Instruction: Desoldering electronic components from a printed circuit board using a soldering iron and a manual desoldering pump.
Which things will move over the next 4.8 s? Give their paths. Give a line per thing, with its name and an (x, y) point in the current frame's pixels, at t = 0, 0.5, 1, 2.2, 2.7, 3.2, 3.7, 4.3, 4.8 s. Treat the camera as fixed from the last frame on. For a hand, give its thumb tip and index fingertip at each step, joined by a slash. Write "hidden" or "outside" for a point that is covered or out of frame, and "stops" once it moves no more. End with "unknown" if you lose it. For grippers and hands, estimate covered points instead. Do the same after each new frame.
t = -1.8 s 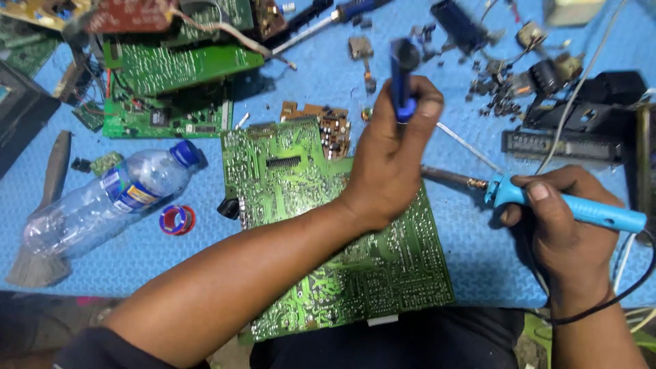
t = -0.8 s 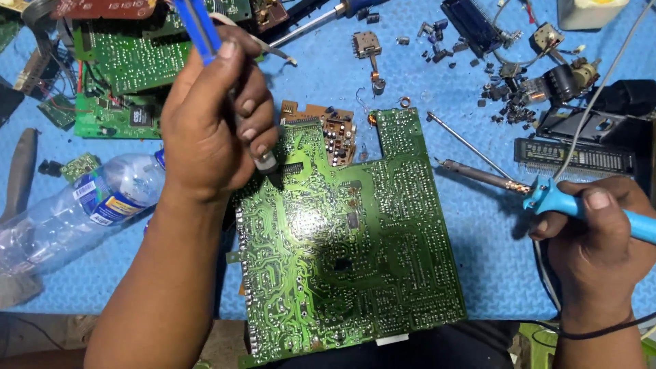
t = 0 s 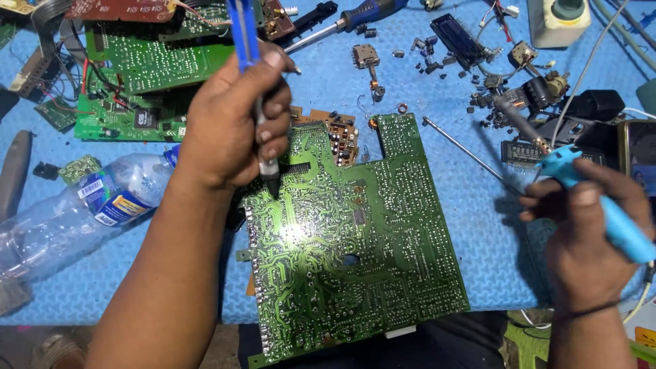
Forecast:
light blue soldering iron: (574, 176) (508, 176) (506, 173) (505, 179) (504, 179) (503, 180) (503, 180) (504, 179) (513, 189)
blue and silver desoldering pump: (256, 97) (310, 145) (315, 163) (318, 171) stops
left hand: (278, 59)/(283, 70) (340, 165)/(362, 142) (352, 181)/(344, 184) (351, 186)/(345, 180) (353, 185)/(346, 180) (351, 185)/(340, 184) (351, 185)/(341, 182) (344, 188)/(350, 168) (336, 184)/(351, 162)
right hand: (585, 190)/(582, 167) (467, 216)/(493, 174) (465, 216)/(492, 172) (467, 217)/(493, 178) (467, 217)/(491, 178) (466, 218)/(491, 178) (466, 217)/(490, 178) (467, 218)/(491, 179) (502, 214)/(519, 181)

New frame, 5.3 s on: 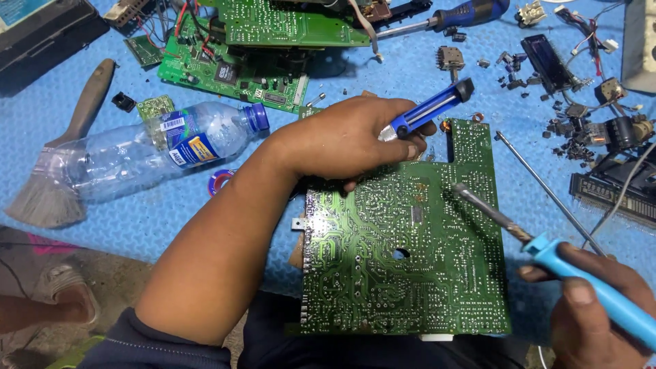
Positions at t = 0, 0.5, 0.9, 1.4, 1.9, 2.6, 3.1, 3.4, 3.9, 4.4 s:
light blue soldering iron: (559, 261) (524, 266) (521, 262) (519, 259) (518, 259) (527, 259) (529, 257) (529, 257) (564, 242) (533, 236)
right hand: (568, 282)/(564, 247) (528, 275)/(530, 249) (524, 272)/(525, 249) (522, 271)/(524, 248) (524, 274)/(525, 251) (530, 274)/(526, 243) (533, 270)/(523, 244) (533, 272)/(527, 243) (576, 262)/(586, 266) (548, 244)/(536, 225)

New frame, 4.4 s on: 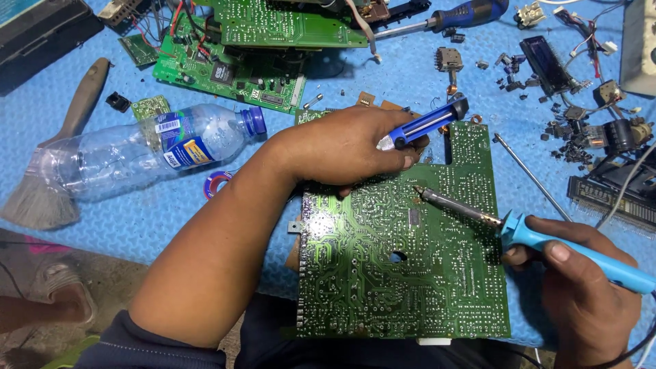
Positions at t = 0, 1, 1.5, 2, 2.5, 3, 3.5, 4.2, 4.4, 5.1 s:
light blue soldering iron: (533, 238) (535, 218) (533, 212) (552, 220) (518, 269) (488, 282) (485, 283) (490, 287) (569, 280) (585, 237)
blue and silver desoldering pump: (386, 142) (387, 142) (388, 140) (389, 142) (389, 143) (389, 142) (389, 141) (389, 139) (390, 141) (295, 96)
left hand: (412, 159)/(413, 156) (412, 159)/(415, 157) (416, 157)/(416, 154) (415, 158)/(415, 155) (413, 160)/(416, 154) (414, 160)/(416, 155) (411, 159)/(413, 154) (411, 156)/(415, 149) (416, 157)/(416, 151) (342, 118)/(344, 67)
right hand: (548, 246)/(536, 227) (561, 214)/(532, 204) (562, 202)/(534, 205) (584, 207)/(550, 207) (511, 292)/(514, 266) (472, 315)/(472, 282) (466, 308)/(466, 283) (474, 316)/(468, 286) (556, 306)/(566, 277) (561, 255)/(576, 233)

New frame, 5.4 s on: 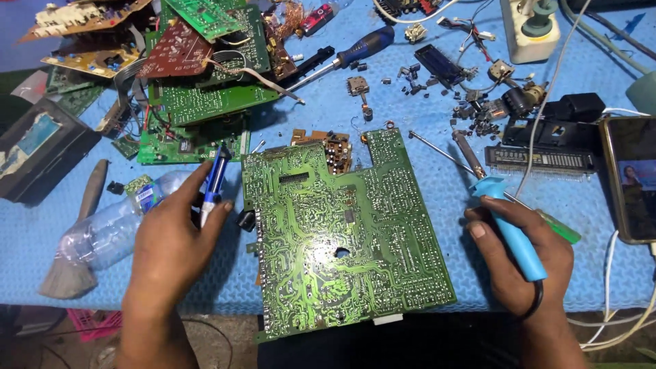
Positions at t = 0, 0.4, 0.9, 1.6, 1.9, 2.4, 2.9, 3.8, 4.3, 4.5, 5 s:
light blue soldering iron: (497, 202) (497, 204) (494, 204) (496, 201) (504, 225) (506, 224) (500, 213) (514, 183) (509, 186) stops
blue and silver desoldering pump: (209, 205) (220, 210) (223, 216) (218, 221) stops
left hand: (227, 208)/(210, 162) (230, 213)/(216, 176) (239, 231)/(228, 212) (269, 316)/(273, 284) (288, 312)/(291, 278) (284, 305)/(295, 282) (287, 309)/(294, 280) (392, 241)/(372, 154) stops
right hand: (476, 226)/(487, 201) (476, 232)/(487, 205) (475, 231)/(482, 205) (480, 224)/(490, 201) (527, 232)/(511, 219) (520, 227)/(518, 209) (521, 214)/(511, 206) (540, 166)/(513, 177) (535, 169)/(512, 180) (529, 173)/(510, 182) (524, 168)/(506, 185)

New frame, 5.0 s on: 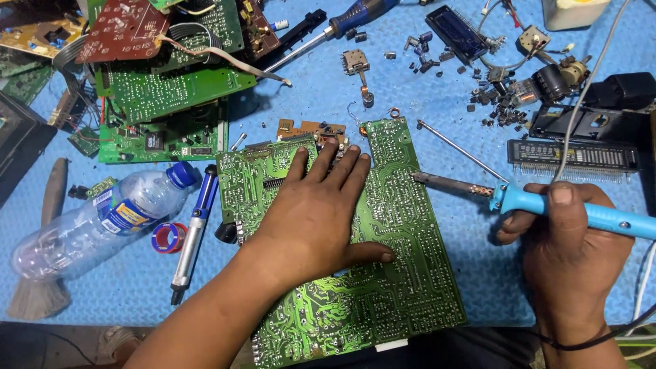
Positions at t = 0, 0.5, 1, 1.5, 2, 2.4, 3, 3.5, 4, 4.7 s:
right hand: (559, 182)/(531, 197) (568, 190)/(549, 199) (561, 191)/(541, 201) (565, 192)/(537, 211) (564, 184)/(537, 217) (564, 185)/(533, 217) (558, 196)/(542, 221) (555, 196)/(532, 218) (553, 196)/(529, 210) (551, 194)/(521, 205)

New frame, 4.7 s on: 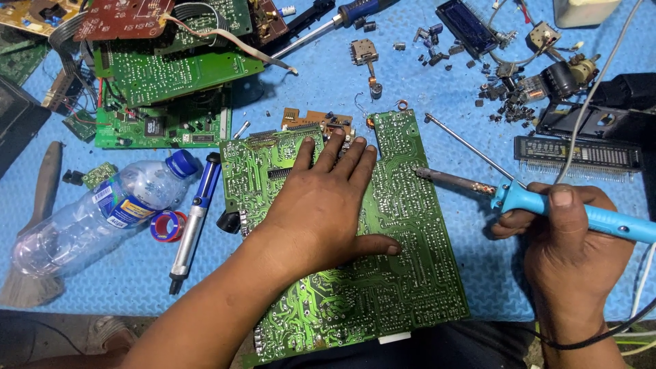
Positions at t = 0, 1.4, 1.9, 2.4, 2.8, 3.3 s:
light blue soldering iron: (532, 202) (548, 206) (546, 205) (545, 207) (568, 202) (526, 238)
right hand: (559, 186)/(527, 198) (582, 189)/(564, 214) (585, 187)/(555, 208) (586, 190)/(562, 210) (619, 194)/(579, 200) (485, 277)/(521, 247)

